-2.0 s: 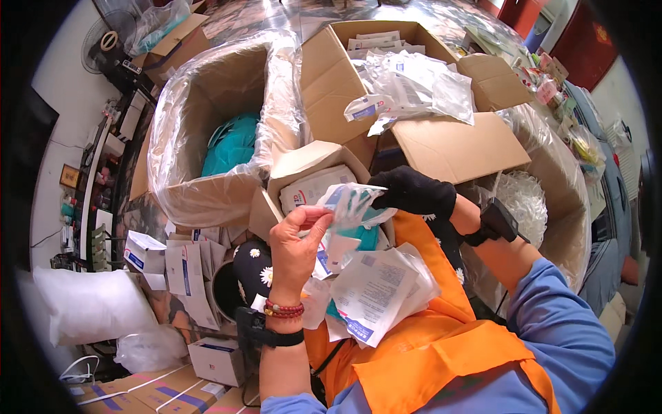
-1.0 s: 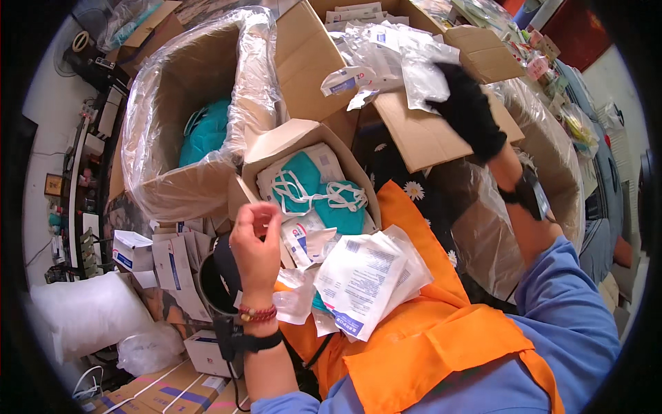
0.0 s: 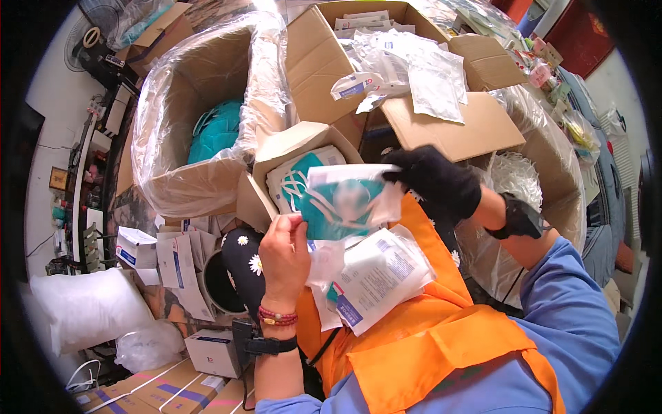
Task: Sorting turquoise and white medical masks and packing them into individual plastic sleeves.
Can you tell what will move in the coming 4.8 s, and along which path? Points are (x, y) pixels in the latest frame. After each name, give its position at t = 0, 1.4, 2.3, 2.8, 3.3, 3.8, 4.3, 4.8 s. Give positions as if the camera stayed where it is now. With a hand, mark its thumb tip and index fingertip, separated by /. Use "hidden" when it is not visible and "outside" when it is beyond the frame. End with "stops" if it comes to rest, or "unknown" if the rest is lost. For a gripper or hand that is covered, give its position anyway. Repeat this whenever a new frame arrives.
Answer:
turquoise mask with white straps: (341, 205) (320, 185) hidden hidden hidden hidden hidden hidden
clear printed plastic sleeve: (354, 199) (411, 53) stops
turquoise mask with white straps: hidden (338, 228) (308, 189) stops
clear printed plastic sleeve: (372, 277) (354, 225) (316, 94) stops
turquoise mask with white straps: hidden (371, 277) (374, 258) (353, 236) (335, 199) (333, 199) (350, 212) (326, 201)
clear printed plastic sleeve: hidden (380, 277) (388, 259) (357, 233) (337, 193) (334, 190) (354, 206) (405, 202)
clear printed plastic sleeve: hidden hidden (367, 289) (361, 266) (357, 240) (370, 241) (394, 273) (411, 260)
left hand: (308, 227)/(304, 223) (307, 260)/(305, 258) (333, 275)/(334, 264) (329, 246)/(323, 229) (321, 219)/(317, 213) (317, 215)/(308, 198) (314, 223)/(304, 210) (350, 260)/(344, 231)
right hand: (390, 181)/(382, 172) (401, 206)/(387, 198) (412, 246)/(386, 231) (401, 235)/(394, 224) (383, 181)/(377, 172) (372, 180)/(372, 172) (393, 231)/(384, 217) (433, 238)/(426, 226)

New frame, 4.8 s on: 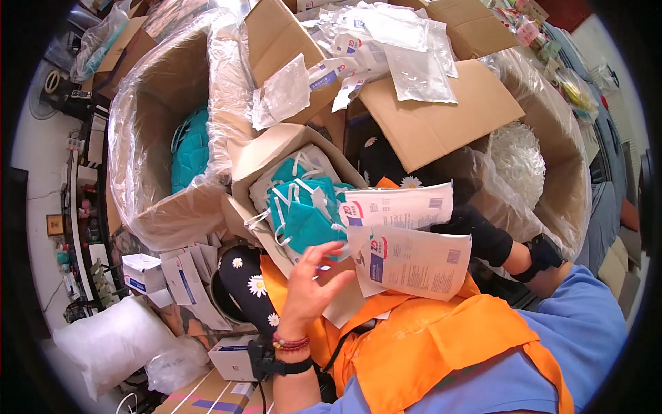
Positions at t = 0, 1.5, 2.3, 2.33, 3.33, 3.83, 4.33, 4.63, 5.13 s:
clear printed plastic sleeve: (282, 93) (282, 93) (359, 16) (353, 24) hidden hidden hidden hidden hidden
turquoise mask with white straps: (313, 223) (313, 223) (313, 223) (313, 223) (313, 223) (306, 217) (315, 230) (321, 238) hidden
clear printed plastic sleeve: (398, 206) (426, 31) (397, 4) (397, 4) hidden hidden hidden hidden hidden
clear printed plastic sleeve: (412, 261) (425, 37) hidden hidden hidden hidden hidden hidden hidden
left hand: (347, 272)/(336, 243) (299, 172)/(273, 160) (367, 40)/(367, 16) (373, 47)/(374, 25) (310, 265)/(306, 260) (321, 241)/(297, 214) (315, 243)/(296, 228) (315, 261)/(306, 256) (302, 274)/(298, 269)
right hand: (433, 236)/(424, 222) (446, 36)/(463, 37) (409, 56)/(414, 34) (408, 56)/(412, 35) (395, 70)/(398, 59) (344, 213)/(318, 182) (328, 209)/(322, 187) (315, 210)/(323, 202) (324, 197)/(322, 183)

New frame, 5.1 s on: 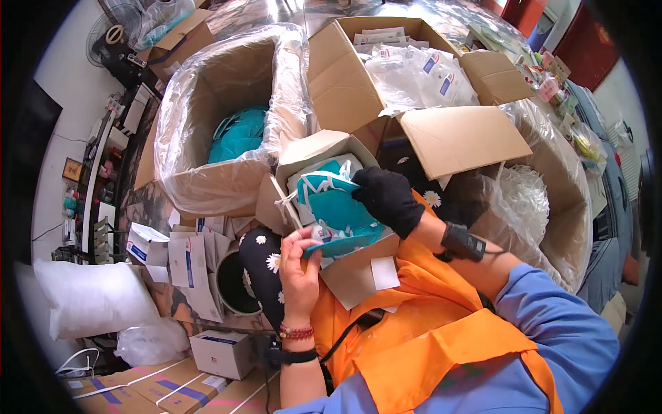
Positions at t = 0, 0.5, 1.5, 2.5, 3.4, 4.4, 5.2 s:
stack of turquoise masks: (339, 215) (349, 215) (364, 214) (376, 240) (391, 287) (415, 250) (468, 175)
bunch of white elastic straps: hidden hidden hidden hidden hidden (379, 276) (409, 231)
left hand: (324, 253)/(322, 247) (331, 233)/(324, 228) (365, 223)/(358, 211) (321, 224)/(333, 208) (380, 268)/(387, 269) (390, 277)/(388, 267) (390, 273)/(397, 276)
right hand: (356, 193)/(357, 182) (373, 191)/(374, 183) (354, 165)/(341, 143) (380, 228)/(371, 195) (386, 295)/(386, 249) (418, 261)/(416, 244) (478, 168)/(465, 165)

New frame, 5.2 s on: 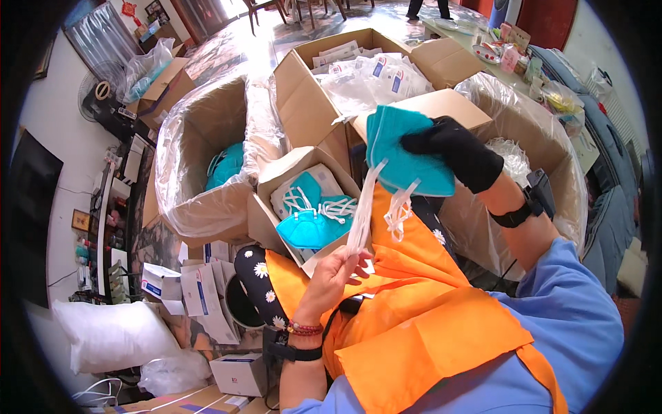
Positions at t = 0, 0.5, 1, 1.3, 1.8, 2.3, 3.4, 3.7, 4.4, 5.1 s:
stack of turquoise masks: (405, 151) (398, 148) (407, 211) (380, 281) (353, 268) (459, 181) (407, 154) (380, 274) (523, 103) (344, 209)
bunch of white elastic straps: (363, 212) (362, 220) (372, 253) (376, 266) (383, 291) (462, 247) (395, 234) (356, 245) (337, 254) (319, 264)
left hand: (357, 253)/(368, 258) (355, 247)/(374, 247) (349, 268)/(354, 275) (336, 264)/(341, 250) (337, 283)/(340, 281) (260, 306)/(267, 307) (357, 264)/(368, 274) (339, 263)/(350, 272) (251, 334)/(259, 343) (233, 279)/(242, 283)
right hand: (409, 141)/(402, 143) (399, 142)/(391, 140) (421, 205)/(404, 206) (381, 255)/(368, 257) (379, 271)/(367, 274) (452, 168)/(446, 158) (410, 158)/(381, 143) (376, 275)/(365, 267) (481, 117)/(461, 118) (345, 194)/(335, 194)

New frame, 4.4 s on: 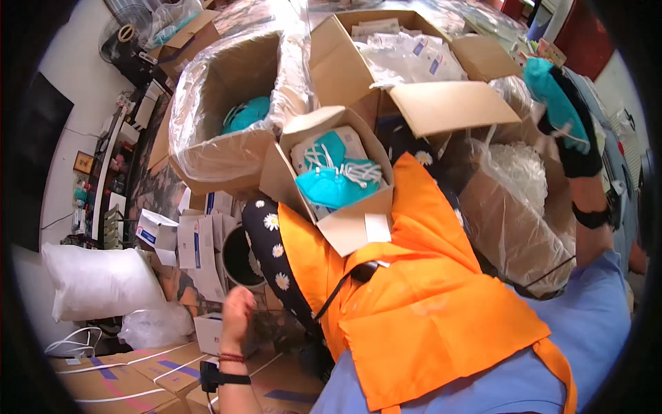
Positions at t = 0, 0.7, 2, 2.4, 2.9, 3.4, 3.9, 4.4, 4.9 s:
stack of turquoise masks: (554, 101) (372, 169) (390, 257) (388, 261) (350, 246) (367, 264) (287, 227) (321, 215) (333, 237)
bunch of white elastic straps: (360, 213) (338, 222) hidden (386, 217) (352, 208) (355, 253) (359, 315) (354, 188) (340, 214)
left hand: (249, 293)/(256, 304) (236, 233)/(244, 239) (375, 232)/(376, 223) (376, 225)/(369, 233) (333, 207)/(328, 219) (354, 216)/(345, 230) (255, 196)/(269, 206) (269, 192)/(288, 198) (300, 204)/(307, 201)
right hand: (518, 104)/(498, 103) (378, 153)/(365, 154) (396, 223)/(393, 216) (410, 243)/(408, 239) (410, 218)/(405, 206) (375, 246)/(367, 246) (378, 285)/(361, 274) (352, 214)/(353, 203) (348, 234)/(338, 222)

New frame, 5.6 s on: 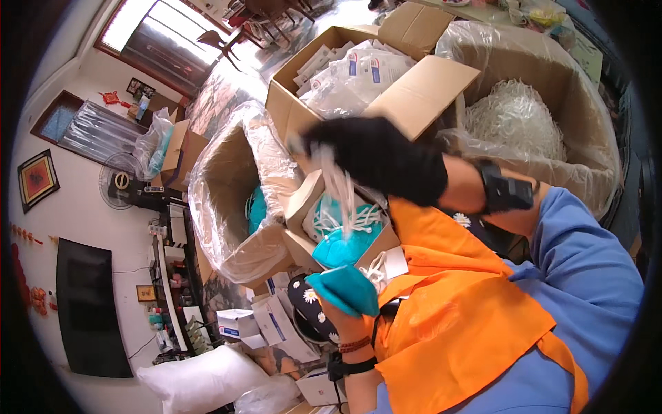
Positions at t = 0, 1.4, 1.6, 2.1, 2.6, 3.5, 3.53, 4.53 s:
stack of turquoise masks: (344, 290) (336, 305) (352, 305) (400, 305) (409, 304) (384, 290) (385, 287) (276, 238)
bunch of white elastic straps: (331, 176) (360, 270) (368, 268) (385, 269) (392, 267) (368, 272) (373, 268) hidden
left hand: (328, 285)/(337, 276) (334, 277)/(333, 262) (381, 274)/(364, 263) (373, 269)/(372, 272) (383, 273)/(385, 280) (344, 255)/(366, 260) (346, 251)/(369, 257) (264, 245)/(272, 237)
right hand: (334, 156)/(308, 140) (361, 306)/(347, 276) (374, 301)/(377, 287) (389, 295)/(382, 273) (404, 276)/(399, 266) (376, 281)/(366, 278) (376, 279)/(368, 279) (532, 119)/(535, 115)

